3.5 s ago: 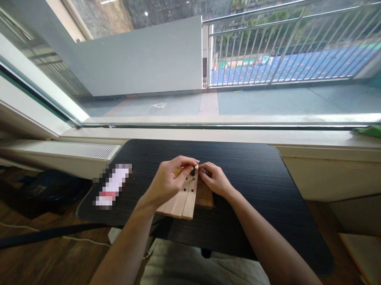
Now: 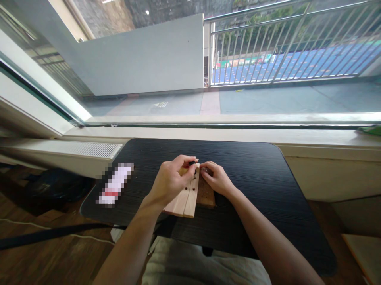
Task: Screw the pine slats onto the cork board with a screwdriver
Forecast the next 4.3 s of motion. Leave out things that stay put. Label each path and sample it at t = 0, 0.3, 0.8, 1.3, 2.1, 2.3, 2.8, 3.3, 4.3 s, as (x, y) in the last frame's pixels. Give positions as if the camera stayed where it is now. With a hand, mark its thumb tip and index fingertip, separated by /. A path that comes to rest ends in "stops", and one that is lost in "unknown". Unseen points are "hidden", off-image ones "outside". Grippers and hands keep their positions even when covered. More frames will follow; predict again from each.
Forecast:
left hand: (195, 166)/(197, 161) (195, 166)/(198, 161) (194, 166)/(199, 161) (194, 166)/(202, 162) (191, 170)/(205, 170) (191, 170)/(204, 169) (196, 168)/(201, 160) (195, 165)/(194, 158) (195, 166)/(197, 160)

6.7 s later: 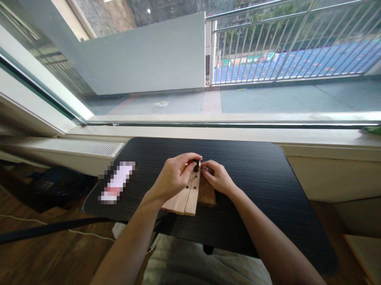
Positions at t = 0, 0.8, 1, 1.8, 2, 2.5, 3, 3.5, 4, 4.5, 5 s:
left hand: (194, 163)/(202, 160) (197, 168)/(203, 163) (197, 163)/(199, 159) (195, 161)/(194, 159) (195, 162)/(194, 159) (195, 163)/(197, 158) (197, 163)/(200, 159) (196, 163)/(198, 159) (195, 160)/(197, 157) (194, 161)/(198, 159) (195, 164)/(200, 160)

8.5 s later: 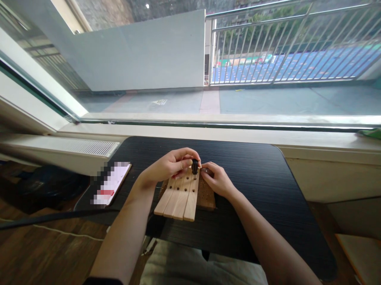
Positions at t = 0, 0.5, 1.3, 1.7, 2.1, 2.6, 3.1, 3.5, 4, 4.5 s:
left hand: (195, 162)/(198, 160) (196, 167)/(198, 161) (194, 166)/(192, 166) (194, 165)/(194, 164) (192, 165)/(195, 161) (192, 166)/(200, 159) (192, 167)/(201, 164) (196, 167)/(206, 162) (197, 166)/(198, 163) (196, 165)/(197, 162)
right hand: (202, 172)/(197, 171) (202, 172)/(197, 171) (202, 172)/(197, 171) (202, 172)/(198, 172) (202, 172)/(197, 171) (202, 172)/(197, 171) (202, 172)/(197, 171) (203, 172)/(198, 167) (200, 174)/(192, 169) (196, 172)/(188, 173)

